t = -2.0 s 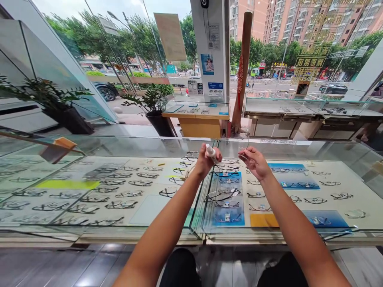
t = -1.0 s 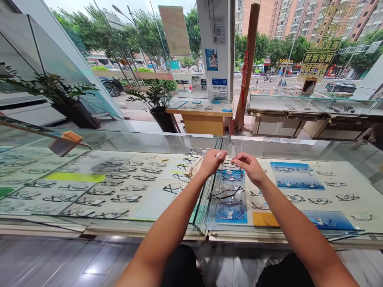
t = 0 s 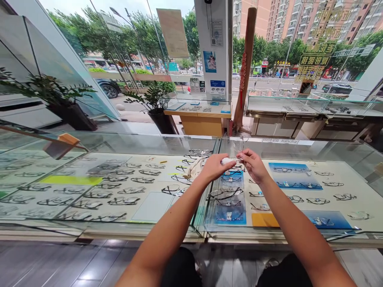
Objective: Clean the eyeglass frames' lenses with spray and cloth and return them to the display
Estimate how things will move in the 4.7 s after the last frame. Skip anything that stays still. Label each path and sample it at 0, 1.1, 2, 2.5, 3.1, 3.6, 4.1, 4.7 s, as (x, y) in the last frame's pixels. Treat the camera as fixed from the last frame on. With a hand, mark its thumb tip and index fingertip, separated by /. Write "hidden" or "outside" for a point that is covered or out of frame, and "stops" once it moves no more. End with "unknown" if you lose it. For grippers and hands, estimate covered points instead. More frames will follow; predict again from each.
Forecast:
small white spray bottle: (227, 161) (143, 162) stops
thin metal-rimmed eyeglasses: (239, 156) (247, 151) (248, 150) (250, 150) (249, 148) (243, 151) stops
beige cleaning cloth: (195, 169) (195, 169) (195, 166) (215, 146) (242, 164) (239, 167) stops
left hand: (236, 161)/(224, 165) (156, 162)/(148, 162) (197, 156)/(193, 158) (208, 133)/(204, 139) (238, 152)/(237, 155) (241, 156)/(234, 158) (244, 159)/(245, 158) (241, 156)/(243, 162)
right hand: (240, 153)/(242, 156) (245, 148)/(249, 150) (245, 148)/(249, 150) (250, 145)/(251, 147) (250, 145)/(251, 147) (243, 150)/(246, 151) stops

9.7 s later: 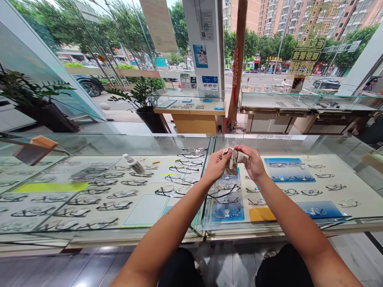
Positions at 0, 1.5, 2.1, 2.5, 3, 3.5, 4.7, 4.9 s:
thin metal-rimmed eyeglasses: (233, 150) (224, 148) (227, 151) (228, 150) (228, 151) (229, 151) (229, 150) (232, 147)
beige cleaning cloth: (235, 160) (227, 155) (228, 161) (228, 162) (226, 164) (228, 162) (231, 158) (237, 157)
left hand: (233, 149)/(234, 157) (219, 139)/(229, 146) (233, 153)/(230, 151) (228, 147)/(230, 154) (230, 148)/(228, 153) (233, 151)/(231, 150) (226, 145)/(230, 143) (229, 147)/(229, 146)
right hand: (241, 147)/(235, 148) (231, 155)/(235, 159) (231, 158)/(230, 159) (231, 158)/(232, 161) (232, 159)/(231, 161) (230, 159)/(232, 161) (233, 154)/(235, 159) (239, 148)/(240, 154)

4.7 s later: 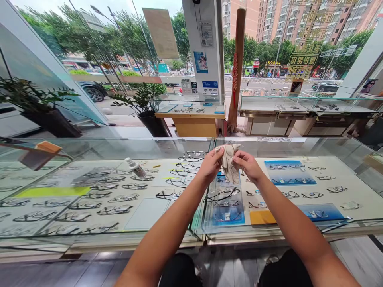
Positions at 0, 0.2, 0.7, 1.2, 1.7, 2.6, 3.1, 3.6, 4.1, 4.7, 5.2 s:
thin metal-rimmed eyeglasses: (229, 153) (231, 150) (230, 154) (232, 144) (231, 124) (227, 118) (228, 115) (229, 114) (232, 113) stops
beige cleaning cloth: (230, 161) (236, 159) (235, 159) (242, 162) (245, 140) (267, 128) (263, 126) (265, 127) stops
left hand: (226, 148)/(230, 146) (228, 150)/(229, 149) (233, 155)/(222, 155) (234, 154)/(227, 132) (239, 141)/(233, 113) (222, 121)/(202, 108) (224, 124)/(204, 107) (224, 123)/(205, 101) (224, 122)/(204, 105) stops
right hand: (233, 157)/(235, 161) (238, 151)/(240, 156) (233, 156)/(236, 161) (238, 151)/(242, 157) (238, 137)/(245, 144) (251, 124)/(258, 107) (242, 127)/(249, 112) (245, 124)/(253, 108) (248, 120)/(257, 107) stops

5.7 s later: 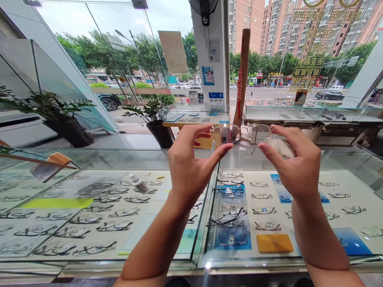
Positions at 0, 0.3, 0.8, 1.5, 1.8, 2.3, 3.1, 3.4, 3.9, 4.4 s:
left hand: (233, 145)/(214, 127) (233, 144)/(213, 128) (231, 144)/(213, 127) (229, 143)/(211, 125) (227, 142)/(210, 125) (230, 143)/(214, 128) (228, 142)/(207, 124) (229, 142)/(209, 124) (230, 142)/(207, 125) (228, 140)/(205, 124)

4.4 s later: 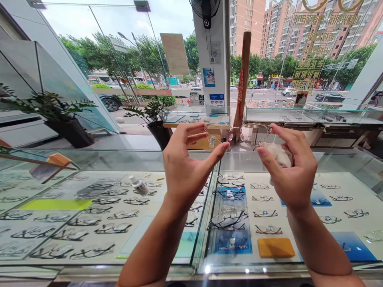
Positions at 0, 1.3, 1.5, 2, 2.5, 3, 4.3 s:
beige cleaning cloth: (278, 157) (275, 156) (274, 158) (273, 158) (269, 156) (278, 159) (277, 161)
left hand: (230, 143)/(207, 127) (231, 147)/(208, 131) (230, 144)/(207, 124) (232, 147)/(206, 124) (232, 148)/(205, 129) (231, 140)/(212, 127) (238, 150)/(213, 128)
right hand: (260, 147)/(265, 126) (269, 138)/(263, 129) (274, 139)/(268, 125) (275, 137)/(269, 126) (268, 135)/(262, 130) (273, 141)/(270, 126) (280, 129)/(274, 132)

